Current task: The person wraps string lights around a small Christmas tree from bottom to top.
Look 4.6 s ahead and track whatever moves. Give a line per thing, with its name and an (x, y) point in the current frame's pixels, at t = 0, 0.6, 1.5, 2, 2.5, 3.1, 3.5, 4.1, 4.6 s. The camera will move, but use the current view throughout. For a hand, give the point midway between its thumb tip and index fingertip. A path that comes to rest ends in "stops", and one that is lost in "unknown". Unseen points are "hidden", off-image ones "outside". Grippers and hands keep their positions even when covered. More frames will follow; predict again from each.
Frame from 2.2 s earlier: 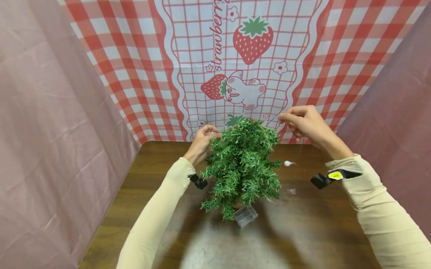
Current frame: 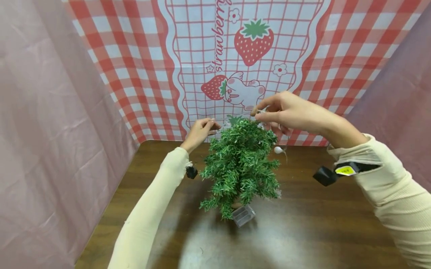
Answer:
string lights with battery box: (256, 116) (229, 125) (212, 175) (230, 182) (252, 192) (218, 185) (210, 190) (215, 191) (218, 197)
left hand: (221, 123) (216, 122) (196, 137) (210, 146) (211, 136) (197, 136) (195, 144) (203, 135) (195, 154)
right hand: (257, 116) (238, 111) (228, 181) (270, 208) (289, 212) (260, 222) (250, 232) (251, 236) (256, 238)

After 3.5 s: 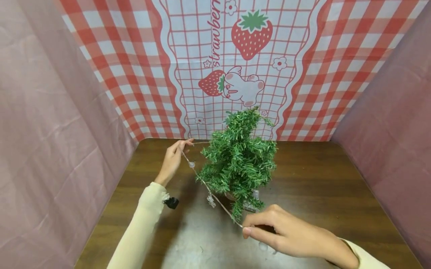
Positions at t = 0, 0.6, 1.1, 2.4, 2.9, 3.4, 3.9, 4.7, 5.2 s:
string lights with battery box: (209, 191) (215, 191) (218, 197) (254, 192) (267, 185) (273, 181) (273, 178) (275, 175) (278, 168)
left hand: (193, 143) (201, 134) (194, 153) (198, 181) (206, 178) (213, 181) (216, 182) (206, 158) (205, 139)
right hand: (251, 234) (253, 239) (258, 240) (331, 205) (351, 188) (357, 177) (352, 159) (345, 140) (326, 126)

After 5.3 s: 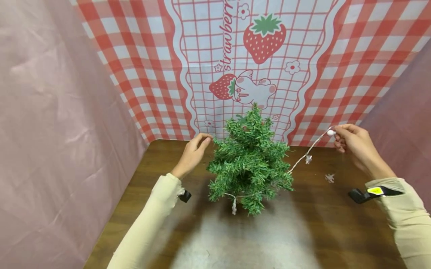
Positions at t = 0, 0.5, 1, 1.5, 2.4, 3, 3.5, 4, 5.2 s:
string lights with battery box: (290, 172) (288, 157) (279, 137) (265, 122) (257, 114) (244, 114) (244, 117) (247, 124) (226, 124)
left hand: (216, 138) (222, 128) (230, 120) (241, 118) (249, 121) (239, 120) (238, 121) (238, 130) (218, 132)
right hand: (335, 128) (307, 119) (280, 112) (263, 104) (260, 113) (262, 108) (263, 111) (266, 111) (246, 99)

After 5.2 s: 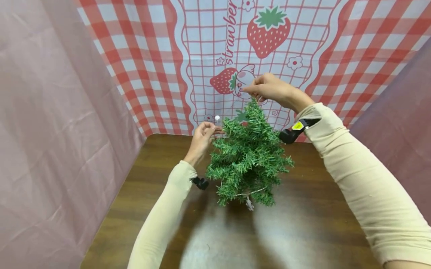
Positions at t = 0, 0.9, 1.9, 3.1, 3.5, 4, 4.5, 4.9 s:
string lights with battery box: (229, 120) (217, 131) (239, 150) (283, 156) (276, 140) (275, 127) (272, 130) (267, 130)
small green Christmas tree: (249, 157) (245, 164) (249, 164) (251, 167) (253, 169) (250, 170) (249, 170) (252, 169)
left hand: (220, 127) (217, 136) (218, 155) (246, 182) (222, 164) (213, 145) (218, 128) (234, 115)
right hand: (251, 94) (224, 121) unknown

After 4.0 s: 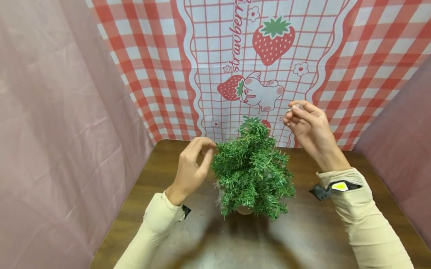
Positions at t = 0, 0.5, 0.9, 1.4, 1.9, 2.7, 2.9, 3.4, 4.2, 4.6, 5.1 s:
string lights with battery box: (279, 131) (276, 134) (272, 134) (267, 120) (260, 118) (253, 121) (243, 122) (238, 128) (256, 133) (267, 130) (271, 129)
left hand: (218, 148) (224, 131) (240, 119) (255, 114) (257, 118) (242, 120) (240, 118) (238, 125) (255, 131) (267, 132) (270, 131)
right hand: (296, 108) (292, 108) (278, 107) (262, 114) (258, 119) (273, 108) (272, 108) (274, 121) (274, 142) stops

